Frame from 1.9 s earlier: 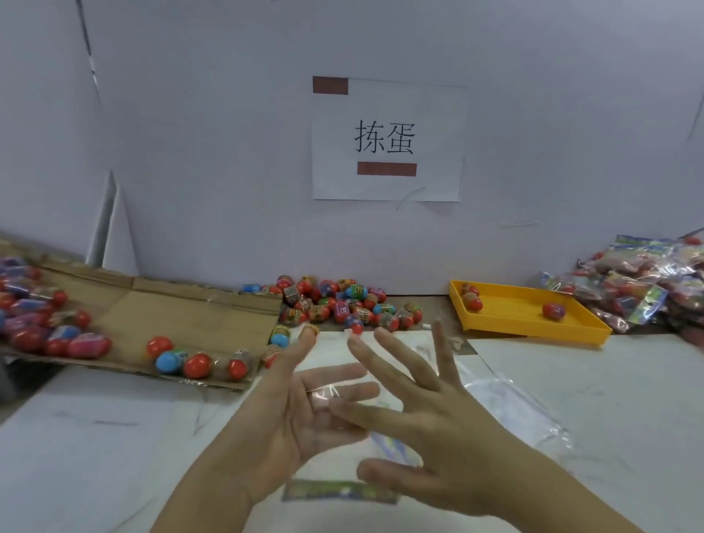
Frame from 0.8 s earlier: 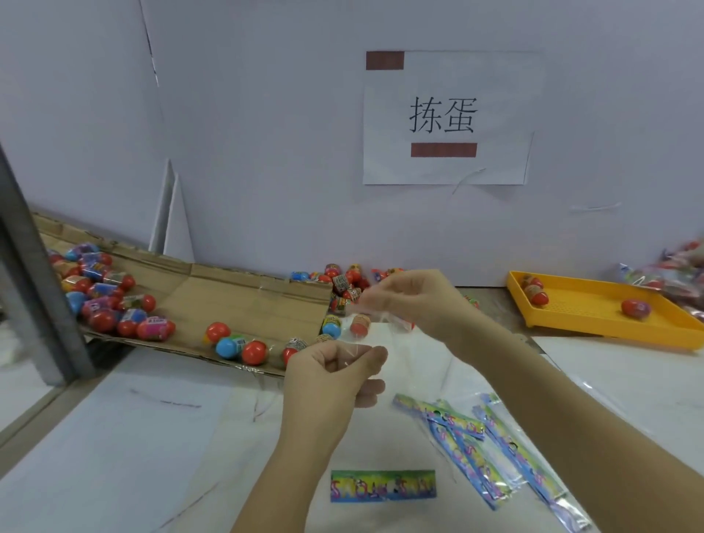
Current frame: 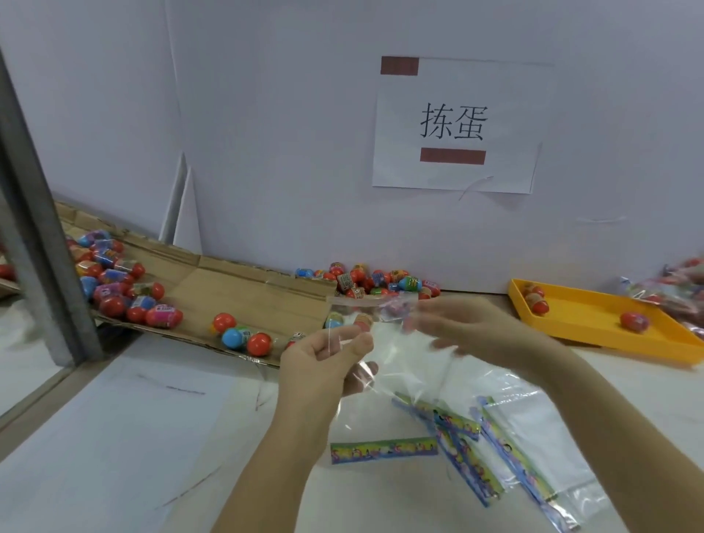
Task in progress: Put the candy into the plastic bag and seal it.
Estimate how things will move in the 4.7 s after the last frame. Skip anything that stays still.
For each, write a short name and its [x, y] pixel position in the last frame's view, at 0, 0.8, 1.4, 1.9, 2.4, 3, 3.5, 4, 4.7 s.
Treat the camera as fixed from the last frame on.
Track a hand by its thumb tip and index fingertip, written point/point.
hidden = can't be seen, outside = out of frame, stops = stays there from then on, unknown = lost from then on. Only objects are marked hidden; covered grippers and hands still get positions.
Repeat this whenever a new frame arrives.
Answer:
clear plastic bag with colorful header: [380, 379] [347, 347] [361, 338] [389, 366] [386, 379] [398, 387] [399, 375] [400, 382] [394, 363]
red candy egg with dark blue wrapper: hidden hidden [410, 291] [426, 334] [415, 340] [394, 354] [396, 369] [398, 393] [391, 381]
left hand: [371, 338]/[362, 329] [348, 329]/[362, 332] [379, 335]/[370, 317] [432, 365]/[429, 333] [433, 363]/[427, 335] [395, 326]/[415, 318] [400, 350]/[408, 339] [417, 357]/[412, 341] [393, 336]/[402, 332]
right hand: [403, 311]/[394, 312] [404, 307]/[400, 284] [411, 289]/[415, 264] [436, 329]/[428, 310] [425, 333]/[413, 322] [394, 365]/[386, 345] [419, 338]/[403, 327] [433, 320]/[435, 316] [400, 361]/[404, 347]

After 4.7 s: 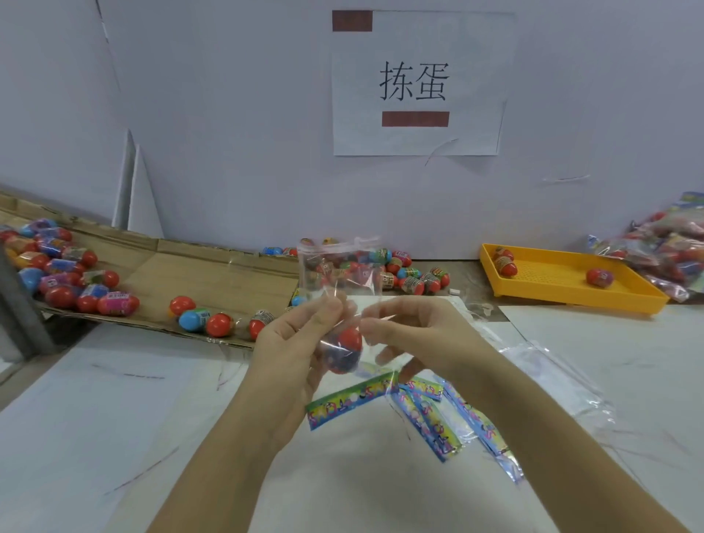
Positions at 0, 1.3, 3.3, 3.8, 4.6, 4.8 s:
clear plastic bag with colorful header: [345, 332] [328, 306] [307, 311] [326, 303] [309, 300] [302, 303]
red candy egg with dark blue wrapper: [343, 349] [323, 330] [305, 338] [321, 348] [304, 336] [305, 338]
red candy egg with orange wrapper: hidden [346, 205] [319, 303] [324, 311] stops
red candy egg with orange wrapper: hidden hidden hidden [349, 228] [294, 281] [290, 289]
left hand: [342, 305]/[355, 300] [361, 336]/[333, 283] [309, 292]/[312, 277] [348, 318]/[331, 273] [317, 292]/[319, 272] [320, 297]/[320, 276]
right hand: [350, 329]/[357, 315] [339, 217]/[359, 166] [331, 316]/[326, 294] [350, 234]/[347, 215] [338, 298]/[331, 252] [343, 327]/[330, 302]

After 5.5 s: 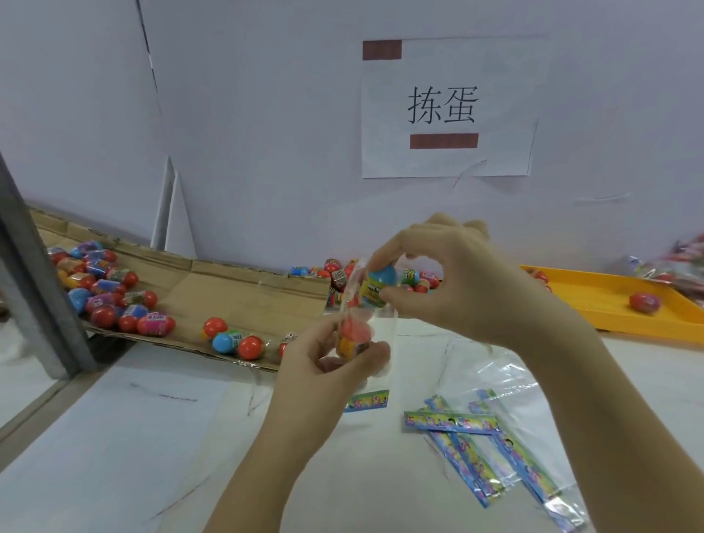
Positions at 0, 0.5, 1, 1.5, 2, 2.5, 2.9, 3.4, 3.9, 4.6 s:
clear plastic bag with colorful header: [363, 335] [362, 340] [407, 386] [410, 425] [415, 419] [408, 425] [418, 442] [366, 388] [363, 388] [370, 395]
red candy egg with dark blue wrapper: [349, 376] [355, 381] [384, 413] [393, 448] [388, 449] [384, 450] [396, 466] [347, 412] [346, 416] [354, 421]
red candy egg with orange wrapper: [371, 351] [378, 358] [427, 418] [424, 451] [409, 451] [415, 454] [422, 471] [387, 400] [382, 405] [387, 414]
red candy egg with orange wrapper: [353, 337] [345, 332] [392, 373] [403, 403] [411, 411] [400, 408] [414, 425] [349, 369] [349, 374] [357, 380]
blue candy egg with green wrapper: [377, 286] [374, 313] [431, 371] [431, 406] [427, 403] [426, 402] [439, 420] [379, 353] [375, 359] [384, 368]
left hand: [390, 347]/[381, 322] [378, 337]/[371, 300] [375, 328]/[390, 316] [397, 338]/[407, 301] [402, 360]/[409, 313] [387, 344]/[413, 322] [412, 359]/[424, 319] [324, 324]/[322, 292] [322, 325]/[318, 292] [335, 325]/[343, 296]
right hand: [378, 288]/[364, 273] [346, 284]/[358, 235] [400, 325]/[403, 337] [406, 330]/[402, 310] [425, 319]/[425, 327] [501, 291]/[499, 294] [427, 329]/[424, 327] [552, 312]/[551, 321] [543, 340]/[514, 302] [475, 299]/[469, 283]

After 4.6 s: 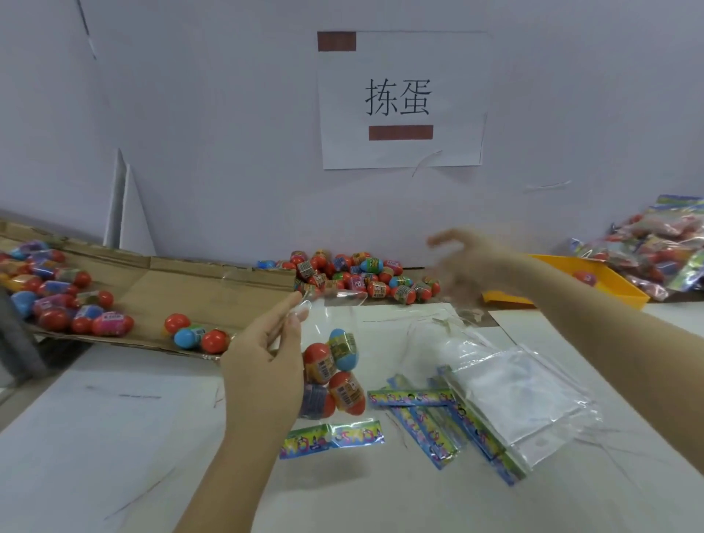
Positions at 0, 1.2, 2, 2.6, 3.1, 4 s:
clear plastic bag with colorful header: [330, 376] [361, 364] [369, 362] [384, 383] [381, 378] [378, 370]
red candy egg with dark blue wrapper: [316, 401] [344, 395] [351, 388] [363, 399] stops
red candy egg with orange wrapper: [347, 392] [383, 385] [393, 383] [408, 390] [405, 383] [394, 374]
red candy egg with orange wrapper: [318, 363] [346, 356] [354, 347] [364, 351] [363, 353] [353, 354]
blue candy egg with green wrapper: [343, 349] [374, 338] [384, 334] [398, 337] [393, 335] [382, 334]
left hand: [295, 313]/[301, 284] [329, 322]/[336, 308] [326, 322]/[334, 294] [316, 323]/[321, 336] [327, 336]/[321, 352] [364, 364]/[321, 374]
right hand: [431, 282]/[425, 267] [369, 311]/[357, 309] [407, 320]/[400, 310] [425, 321]/[424, 316] [413, 321]/[421, 326] [414, 319]/[407, 291]

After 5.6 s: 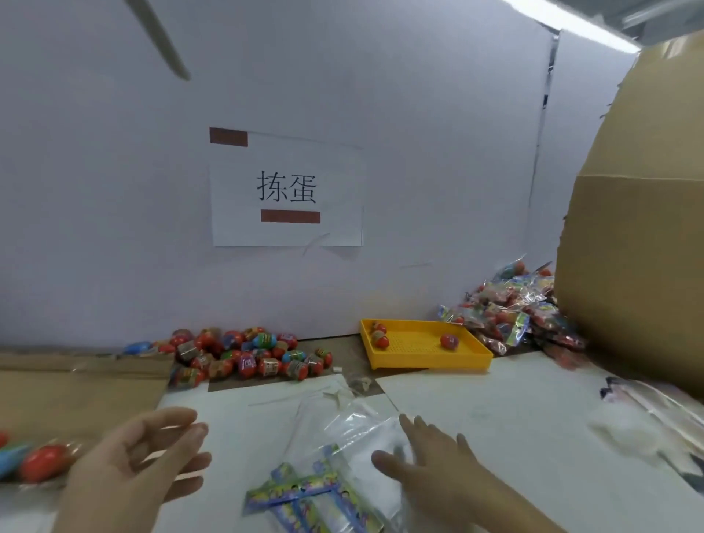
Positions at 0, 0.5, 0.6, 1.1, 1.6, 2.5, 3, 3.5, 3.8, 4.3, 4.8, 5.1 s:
clear plastic bag with colorful header: [380, 462] [332, 439] [268, 489] [207, 455] [190, 432] [172, 446] [181, 445] [192, 443] [189, 507] [185, 448] [188, 459] [197, 448]
red candy egg with orange wrapper: hidden hidden hidden hidden hidden [289, 377] [265, 383] [230, 391] [242, 398] [230, 385] [213, 395] [215, 420]
left hand: [203, 437]/[199, 420] [209, 418]/[232, 442] [188, 400]/[256, 461] [192, 432]/[205, 436] [178, 425]/[179, 422] [165, 415]/[161, 403] unknown
right hand: [377, 450]/[403, 414] [326, 408]/[296, 398] [275, 457]/[239, 420] [259, 354]/[275, 316] [229, 381]/[224, 352] [277, 398]/[281, 361] unknown

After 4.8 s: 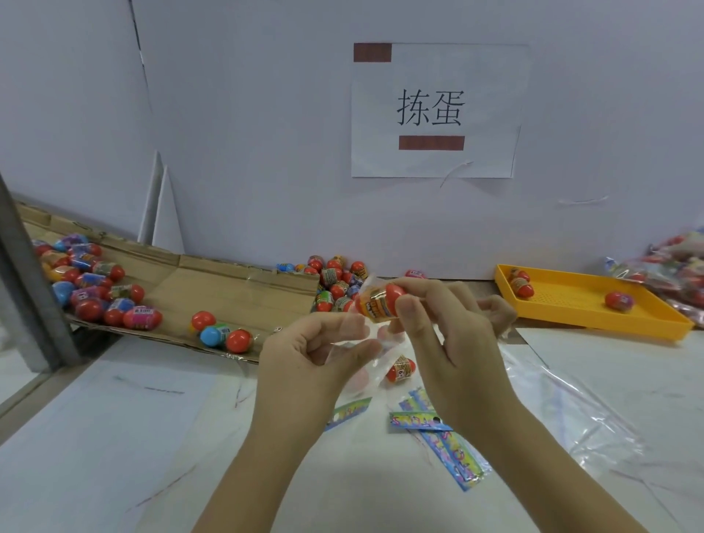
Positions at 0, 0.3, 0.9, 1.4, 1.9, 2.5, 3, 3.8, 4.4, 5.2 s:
clear plastic bag with colorful header: [357, 357] [365, 349] [362, 343] [329, 316] [342, 311] [394, 340] [390, 347] [339, 322] [391, 350] [355, 336]
red candy egg with orange wrapper: [381, 303] [378, 328] [341, 361] [315, 347] [326, 330] [364, 361] [366, 377] [366, 374] [365, 371] hidden
red candy egg with pink wrapper: [355, 380] [355, 380] [355, 380] [355, 380] [434, 291] [428, 308] [406, 386] [365, 338] [408, 366] [388, 358]
red candy egg with orange wrapper: [400, 370] [400, 370] [400, 370] [400, 370] [400, 370] hidden hidden [446, 307] [413, 287] [337, 323]
left hand: [380, 347]/[366, 323] [392, 356]/[375, 316] [350, 326]/[348, 300] [330, 321]/[336, 312] [351, 332]/[336, 295] [407, 387]/[388, 324] [391, 357]/[386, 317] [370, 334]/[366, 313] [412, 385]/[410, 340] [378, 340]/[376, 327]
right hand: [404, 292]/[383, 289] [397, 303]/[381, 319] [337, 355]/[357, 291] [372, 357]/[360, 339] [430, 293]/[418, 273] [431, 293]/[413, 278] [389, 346]/[381, 351] [411, 304]/[434, 285] [414, 289]/[424, 272] [397, 358]/[385, 314]

